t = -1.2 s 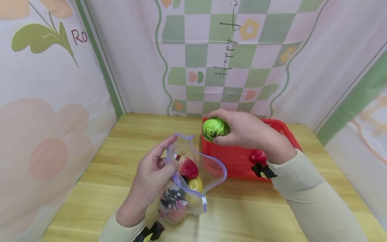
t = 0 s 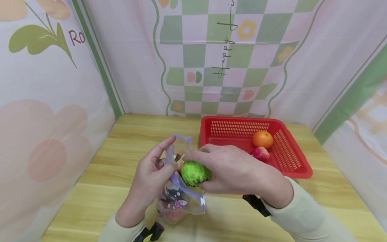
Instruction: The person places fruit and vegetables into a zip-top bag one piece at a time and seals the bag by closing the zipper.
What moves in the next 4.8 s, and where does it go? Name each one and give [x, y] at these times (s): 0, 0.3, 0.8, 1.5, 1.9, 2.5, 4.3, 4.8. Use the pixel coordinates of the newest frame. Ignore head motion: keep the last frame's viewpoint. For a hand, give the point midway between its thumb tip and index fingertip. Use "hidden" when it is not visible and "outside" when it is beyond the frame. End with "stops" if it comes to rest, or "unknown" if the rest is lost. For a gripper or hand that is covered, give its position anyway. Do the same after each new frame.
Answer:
bumpy green fruit: [195, 173] [194, 181] [178, 193] stops
red apple with stem: [260, 154] [260, 154] [260, 154] [260, 154] [260, 154] [257, 156] [248, 160] [248, 161]
right hand: [200, 174] [201, 178] [203, 167] [233, 134] [248, 135] [264, 151] [259, 156] [260, 161]

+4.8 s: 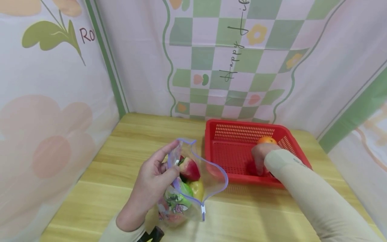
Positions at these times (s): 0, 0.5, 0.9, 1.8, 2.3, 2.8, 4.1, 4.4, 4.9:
red apple with stem: [256, 167] [245, 147] [237, 134] [204, 172] [201, 174] [205, 184] [208, 187] stops
right hand: [265, 167] [256, 151] [244, 137] [211, 175] [211, 179] [213, 172] [270, 130] [272, 134] [274, 142]

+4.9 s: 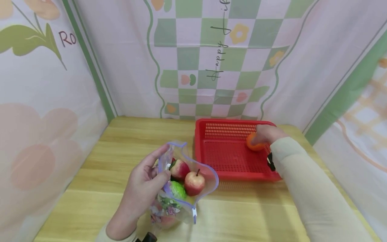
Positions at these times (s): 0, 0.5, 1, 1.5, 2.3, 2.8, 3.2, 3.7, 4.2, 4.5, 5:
clear zip-top bag with purple zipper: [180, 188] [180, 188] [179, 188] [178, 188] [179, 188] [178, 189] [172, 193] [172, 192] [177, 189] [179, 189] [182, 189]
orange: [255, 141] [255, 141] [252, 149] [249, 151] [225, 129] [198, 153] [183, 175] [178, 172] [181, 172] stops
right hand: [261, 138] [261, 138] [258, 142] [255, 144] [231, 129] [205, 154] [188, 175] [190, 170] [198, 148] [196, 143] [200, 144]

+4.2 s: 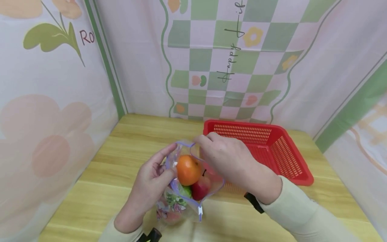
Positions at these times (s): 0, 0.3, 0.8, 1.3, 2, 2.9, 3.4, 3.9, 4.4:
clear zip-top bag with purple zipper: [186, 187] [187, 187] [191, 187] [187, 182] [187, 178] [172, 175] [181, 180] [181, 179] [179, 177]
bumpy green fruit: [182, 193] [182, 193] [182, 193] [182, 193] [180, 191] [150, 179] [158, 171] [161, 171] [158, 175]
red apple with stem: [201, 188] [201, 188] [201, 188] [201, 188] [201, 192] [167, 186] [162, 181] [165, 179] [164, 186]
orange: [189, 170] [189, 170] [189, 170] [189, 170] [185, 171] [171, 164] [185, 169] [185, 168] [190, 164]
left hand: [183, 158] [184, 159] [188, 163] [217, 215] [204, 212] [135, 161] [137, 156] [142, 154] [142, 153]
right hand: [208, 148] [206, 143] [210, 144] [211, 145] [204, 143] [220, 152] [237, 159] [236, 160] [231, 158]

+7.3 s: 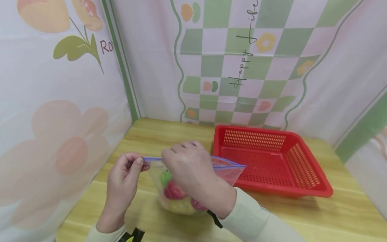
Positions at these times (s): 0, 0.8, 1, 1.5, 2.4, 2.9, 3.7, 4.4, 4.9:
clear zip-top bag with purple zipper: [189, 185] [189, 187] [189, 187] [189, 186] [188, 187] [188, 186] [189, 187] [188, 188] [181, 180]
bumpy green fruit: [167, 179] [167, 179] [167, 179] [167, 179] [167, 179] [167, 179] [167, 179] [170, 177] [159, 171]
red apple with stem: [175, 190] [175, 190] [175, 190] [175, 190] [175, 190] [175, 190] [175, 190] [170, 187] [162, 177]
orange: [194, 176] [194, 176] [194, 176] [194, 176] [194, 176] [194, 176] [194, 176] [195, 176] [186, 167]
left hand: [150, 159] [148, 160] [148, 160] [147, 160] [145, 160] [145, 160] [173, 183] [178, 191] [171, 184]
right hand: [178, 157] [199, 160] [202, 161] [217, 162] [241, 165] [241, 166] [221, 198] [212, 194] [202, 189]

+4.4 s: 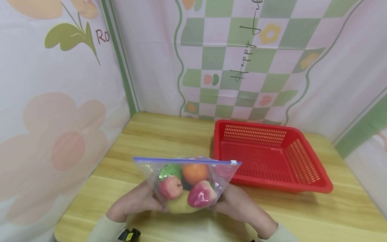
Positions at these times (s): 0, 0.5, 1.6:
clear zip-top bag with purple zipper: [187, 184] [181, 176] [173, 166]
bumpy green fruit: [170, 174] [160, 168] [153, 158]
red apple with stem: [171, 188] [166, 178] [167, 146]
orange: [196, 173] [186, 164] hidden
left hand: [178, 187] [170, 180] [159, 160]
right hand: [212, 191] [202, 186] [195, 171]

